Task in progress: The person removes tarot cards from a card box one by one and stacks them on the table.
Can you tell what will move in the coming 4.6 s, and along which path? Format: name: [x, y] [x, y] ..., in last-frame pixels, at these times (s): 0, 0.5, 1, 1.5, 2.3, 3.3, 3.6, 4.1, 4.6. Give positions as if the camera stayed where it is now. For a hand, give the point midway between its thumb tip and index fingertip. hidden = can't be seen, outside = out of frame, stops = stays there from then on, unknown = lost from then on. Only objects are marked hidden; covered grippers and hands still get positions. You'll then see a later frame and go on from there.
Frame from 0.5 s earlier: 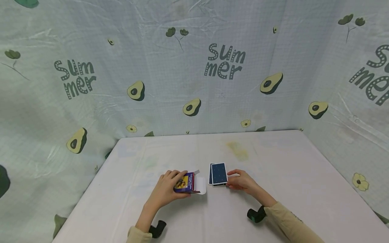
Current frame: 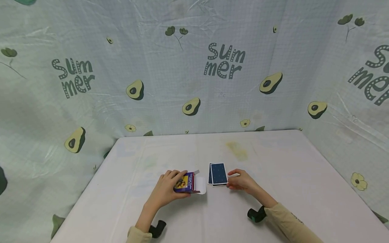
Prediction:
purple and yellow tarot card box: [185, 182] [185, 182] [185, 182] [186, 182] [189, 183] [192, 183] [193, 184] [196, 186] [197, 187]
left hand: [186, 183] [186, 183] [186, 183] [187, 183] [190, 184] [194, 184] [196, 185] [198, 186] [198, 188]
right hand: [225, 178] [225, 179] [225, 177] [227, 177] [220, 179] [209, 181] [206, 182] [205, 184] [204, 186]

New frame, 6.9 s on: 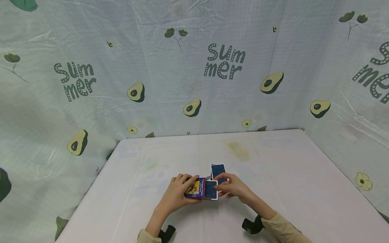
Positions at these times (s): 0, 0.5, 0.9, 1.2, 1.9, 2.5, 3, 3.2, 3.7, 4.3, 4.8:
purple and yellow tarot card box: [195, 188] [194, 188] [193, 187] [192, 187] [189, 185] [186, 184] stops
blue-backed tarot card: [210, 190] [211, 189] [214, 189] [215, 188] [216, 181] [220, 174] [218, 170] [219, 169] [219, 176] stops
right hand: [211, 183] [215, 181] [218, 179] [222, 178] [226, 172] [230, 166] [227, 170] [226, 172] [224, 177] [224, 180] [223, 181]

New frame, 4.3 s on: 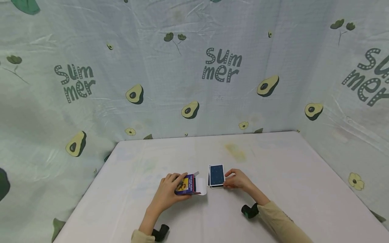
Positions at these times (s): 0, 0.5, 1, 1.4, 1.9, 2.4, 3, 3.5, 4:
right hand: [222, 180] [221, 181] [222, 182] [215, 180] [207, 182] [202, 184] [200, 183] [201, 185] [203, 186]

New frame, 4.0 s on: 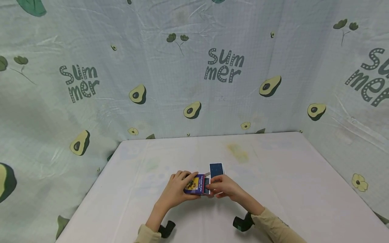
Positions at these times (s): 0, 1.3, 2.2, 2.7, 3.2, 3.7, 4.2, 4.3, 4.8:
purple and yellow tarot card box: [194, 184] [193, 184] [189, 179] [186, 177] [184, 177] [181, 175] stops
blue-backed tarot card: [207, 186] [209, 186] [211, 180] [211, 178] [212, 172] [214, 170] [216, 165] [216, 165] [220, 168]
left hand: [197, 185] [196, 185] [190, 180] [187, 178] [185, 177] [182, 176] stops
right hand: [204, 186] [210, 183] [218, 172] [221, 170] [224, 167] [226, 167] [225, 168] [225, 168] [225, 173]

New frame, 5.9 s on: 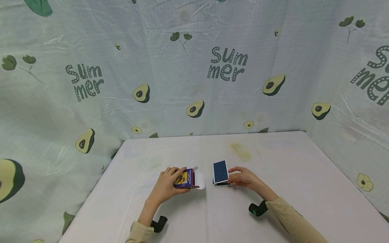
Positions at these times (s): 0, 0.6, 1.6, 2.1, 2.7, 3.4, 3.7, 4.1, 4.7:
purple and yellow tarot card box: [184, 178] [184, 178] [185, 178] [185, 178] [187, 178] [193, 179] [196, 181] [197, 183] [200, 184]
left hand: [186, 179] [186, 179] [186, 179] [186, 179] [188, 179] [194, 180] [197, 181] [199, 183] [201, 185]
right hand: [226, 175] [226, 176] [227, 179] [229, 177] [225, 177] [216, 178] [213, 179] [210, 182] [208, 181]

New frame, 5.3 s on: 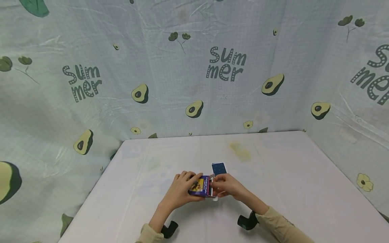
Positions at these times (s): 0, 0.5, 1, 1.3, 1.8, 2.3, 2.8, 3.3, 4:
purple and yellow tarot card box: [199, 186] [198, 186] [197, 186] [197, 186] [197, 187] [196, 186] [193, 180] [189, 175] [187, 175]
blue-backed tarot card: hidden [211, 187] [212, 188] [213, 188] [214, 188] [215, 188] [217, 182] [219, 173] [223, 169]
left hand: [201, 186] [201, 187] [200, 187] [200, 187] [199, 187] [199, 187] [195, 181] [191, 176] [188, 176]
right hand: [208, 184] [209, 184] [211, 181] [213, 181] [215, 181] [219, 180] [225, 174] [229, 170] [234, 166]

